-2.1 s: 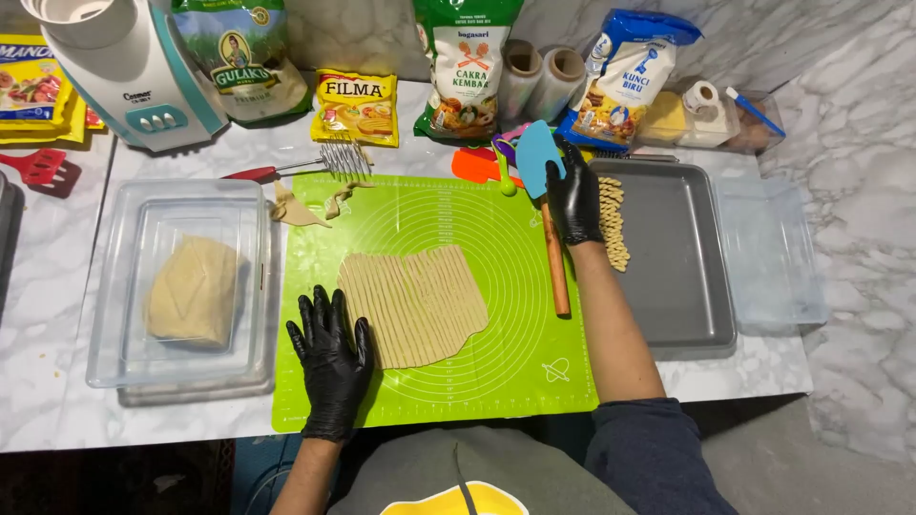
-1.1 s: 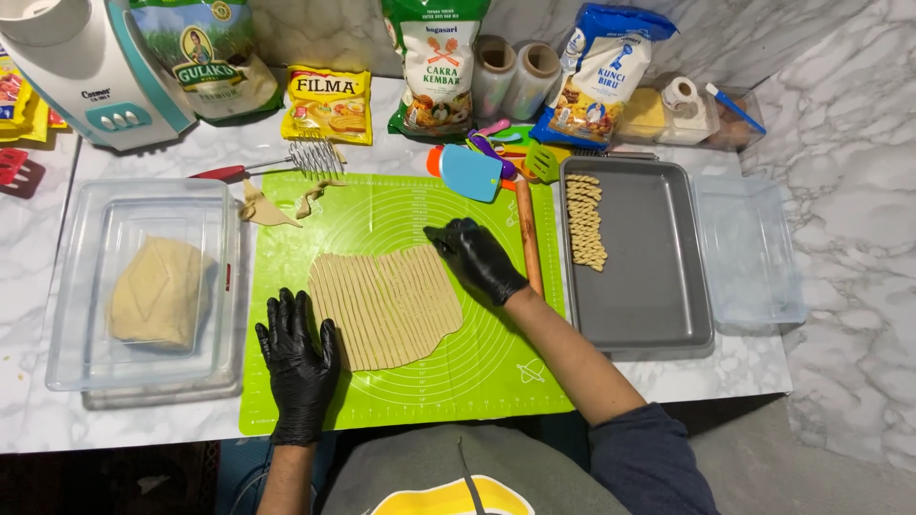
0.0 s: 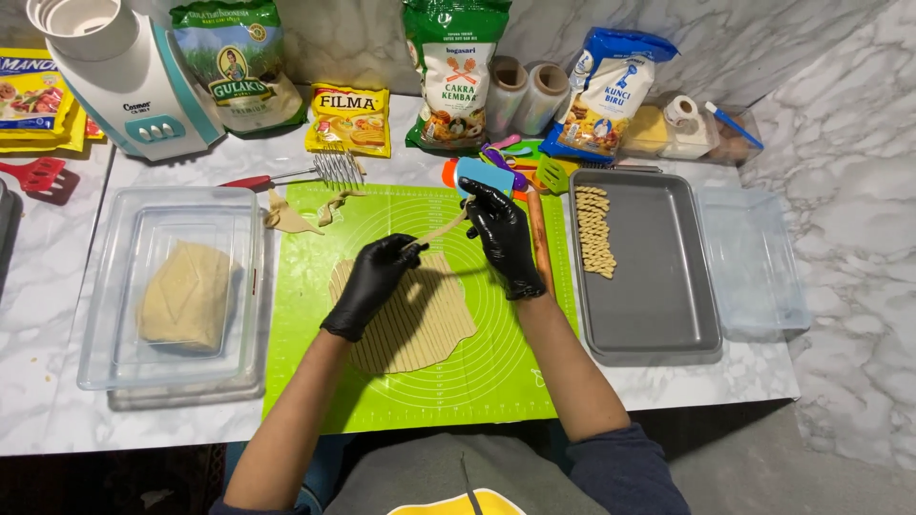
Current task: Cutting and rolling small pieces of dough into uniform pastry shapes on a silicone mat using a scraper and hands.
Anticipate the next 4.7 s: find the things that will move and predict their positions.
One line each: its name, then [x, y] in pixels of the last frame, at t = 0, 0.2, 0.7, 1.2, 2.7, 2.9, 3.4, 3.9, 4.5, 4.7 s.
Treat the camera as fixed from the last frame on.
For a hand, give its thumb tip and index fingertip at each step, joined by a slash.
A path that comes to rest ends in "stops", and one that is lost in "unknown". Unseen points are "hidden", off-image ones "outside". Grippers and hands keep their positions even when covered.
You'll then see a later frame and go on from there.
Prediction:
thin dough strip: [438, 232] [421, 220] [427, 228] [420, 230] [436, 227] [437, 226] [430, 220] [433, 228] stops
left hand: [426, 251]/[424, 242] [388, 227]/[389, 221] [425, 247]/[416, 209] [421, 267]/[412, 231] [416, 257]/[407, 223] [413, 257]/[406, 222] [407, 244]/[403, 210] [397, 217]/[401, 215] [403, 255]/[400, 223] [401, 241]/[404, 208]
right hand: [464, 208]/[461, 184] [455, 213]/[453, 199] [428, 241]/[425, 207] [435, 261]/[427, 227] [450, 262]/[460, 222] [455, 263]/[462, 225] [450, 247]/[453, 211] [465, 246]/[466, 242] [451, 237]/[451, 203] [457, 267]/[451, 234]

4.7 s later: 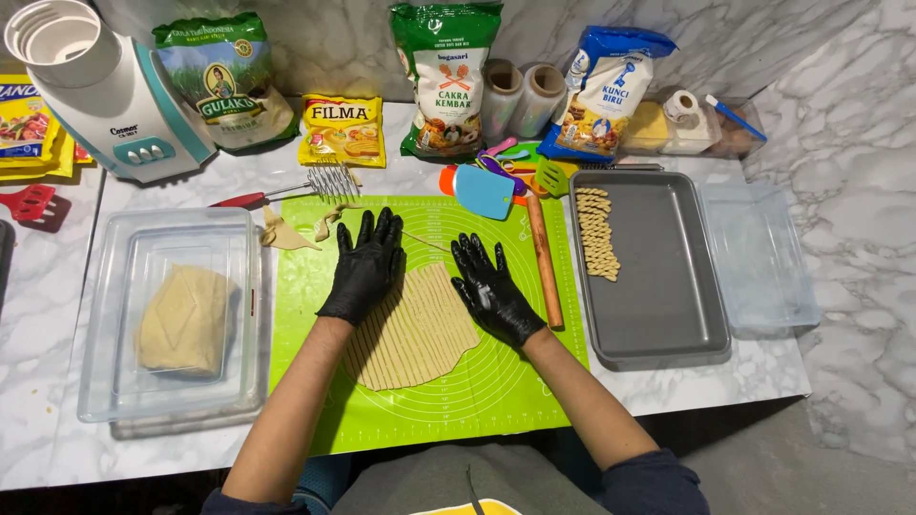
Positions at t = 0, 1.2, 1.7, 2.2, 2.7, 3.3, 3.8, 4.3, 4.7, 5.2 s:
thin dough strip: [426, 242] [428, 241] [438, 234] [448, 239] [443, 237] [444, 251] [450, 244] [443, 240] [431, 242] [434, 244]
left hand: [399, 254]/[401, 220] [391, 242]/[394, 226] [395, 226]/[392, 223] [448, 239]/[451, 217] [439, 228]/[441, 218] [426, 251]/[433, 249] [433, 249]/[438, 237] [425, 247]/[423, 235] [412, 252]/[418, 252] [413, 253]/[408, 251]
right hand: [457, 280]/[449, 247] [465, 270]/[462, 258] [484, 239]/[482, 228] [460, 237]/[456, 228] [437, 253]/[445, 215] [459, 241]/[452, 232] [463, 233]/[461, 230] [457, 236]/[457, 247] [440, 222]/[459, 223] [475, 205]/[499, 166]

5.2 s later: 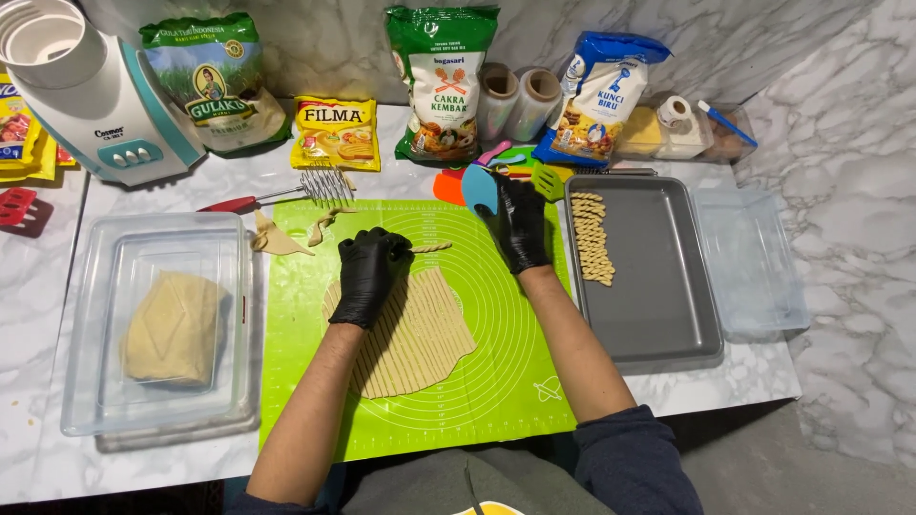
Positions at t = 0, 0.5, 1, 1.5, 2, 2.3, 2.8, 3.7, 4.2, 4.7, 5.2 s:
blue dough scraper: [479, 189] [412, 224] [466, 191] [375, 235] [365, 233] [375, 206] [440, 195] stops
thin dough strip: [429, 248] [408, 248] [386, 248] [381, 247] [376, 246] [373, 245] [386, 246] [463, 270] [598, 278] stops
left hand: [409, 257]/[403, 254] [409, 254]/[402, 254] [366, 246]/[363, 234] [360, 249]/[353, 248] [358, 249]/[354, 248] [340, 247]/[335, 246] [367, 244]/[370, 231] [426, 282]/[430, 274] [400, 267]/[405, 260] [400, 264]/[403, 257] [416, 274]/[418, 269]
right hand: [471, 208]/[495, 168] [408, 233]/[426, 206] [464, 186]/[480, 171] [374, 235]/[392, 205] [361, 241]/[371, 218] [373, 211]/[389, 179] [397, 248]/[396, 222] [470, 269]/[468, 259] [598, 276]/[600, 265] [605, 287]/[608, 286] [477, 287]/[471, 279]

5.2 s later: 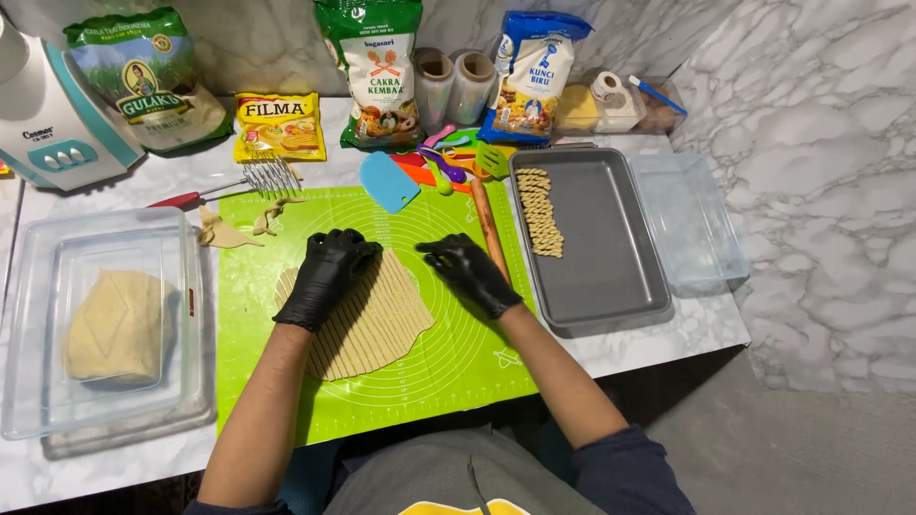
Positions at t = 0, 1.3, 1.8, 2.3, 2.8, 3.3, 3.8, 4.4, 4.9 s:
thin dough strip: [417, 285] [405, 257] [382, 223] [365, 225] [370, 231] stops
left hand: [371, 260]/[373, 255] [358, 232]/[409, 245] [348, 244]/[350, 239] [360, 254]/[348, 216] [375, 264]/[357, 228] [373, 261]/[354, 228] [384, 270]/[376, 235] [381, 268]/[375, 232] [371, 270]/[359, 235]
right hand: [426, 261]/[420, 254] [399, 228]/[398, 218] [417, 209]/[414, 194] [385, 245]/[369, 213] [384, 264]/[378, 227] [399, 259]/[396, 221] [377, 268]/[375, 233] [383, 266]/[379, 228] [393, 261]/[390, 220]

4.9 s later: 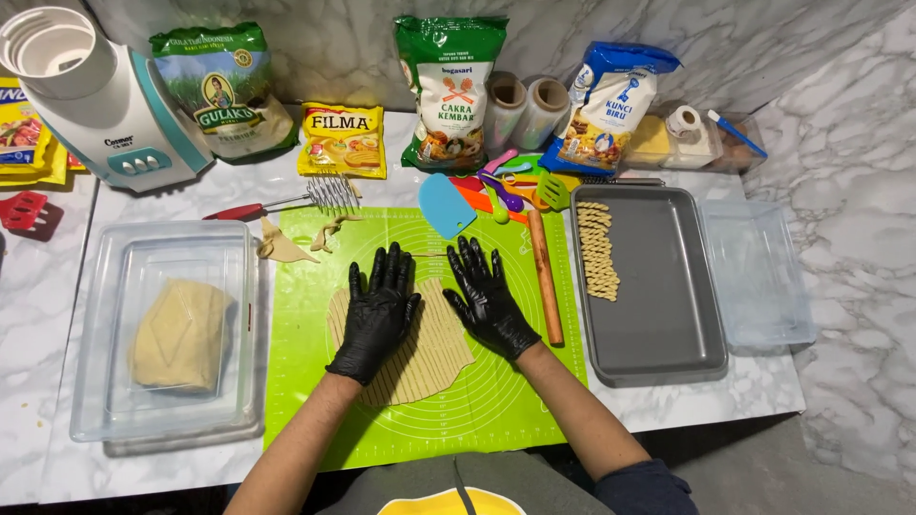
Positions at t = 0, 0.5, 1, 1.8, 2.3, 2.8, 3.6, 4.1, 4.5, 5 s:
thin dough strip: [429, 255] [434, 264] [436, 251] [431, 261] [437, 253] [431, 257] [448, 244] [445, 257] [436, 250] [442, 263]
left hand: [420, 295]/[412, 258] [409, 261]/[414, 228] [385, 255]/[392, 250] [398, 253]/[404, 234] [390, 281]/[399, 255] [404, 264]/[403, 232] [409, 239]/[408, 230] [447, 257]/[454, 239] [425, 250]/[431, 239] [427, 270]/[431, 265]
right hand: [445, 291]/[446, 250] [452, 309]/[450, 270] [473, 258]/[473, 256] [460, 290]/[457, 274] [471, 254]/[466, 244] [463, 296]/[459, 270] [493, 248]/[492, 238] [451, 247]/[454, 237] [445, 256]/[447, 237] [455, 256]/[451, 247]

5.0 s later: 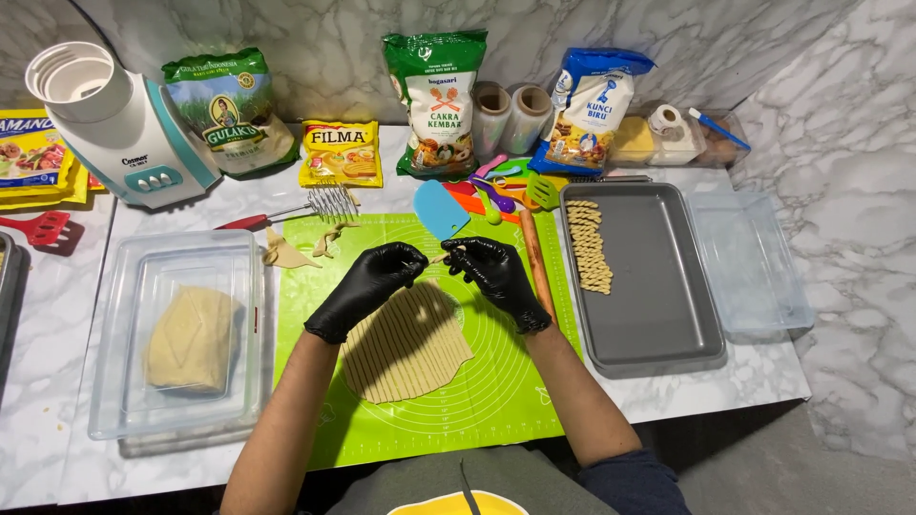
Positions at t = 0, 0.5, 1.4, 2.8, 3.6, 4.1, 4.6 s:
blue dough scraper: [441, 210] [441, 210] [441, 210] [436, 202] [399, 221] [425, 210] [425, 210]
left hand: [423, 266]/[427, 262] [417, 257]/[424, 243] [406, 268]/[404, 267] [404, 268]/[399, 266] [399, 268]/[394, 266] [395, 259]/[394, 252] [415, 272]/[414, 267]
right hand: [450, 252]/[446, 244] [449, 259]/[448, 243] [436, 239]/[443, 226] [428, 213]/[452, 184] [396, 233]/[411, 199] [443, 244]/[445, 222] [439, 255]/[438, 248]

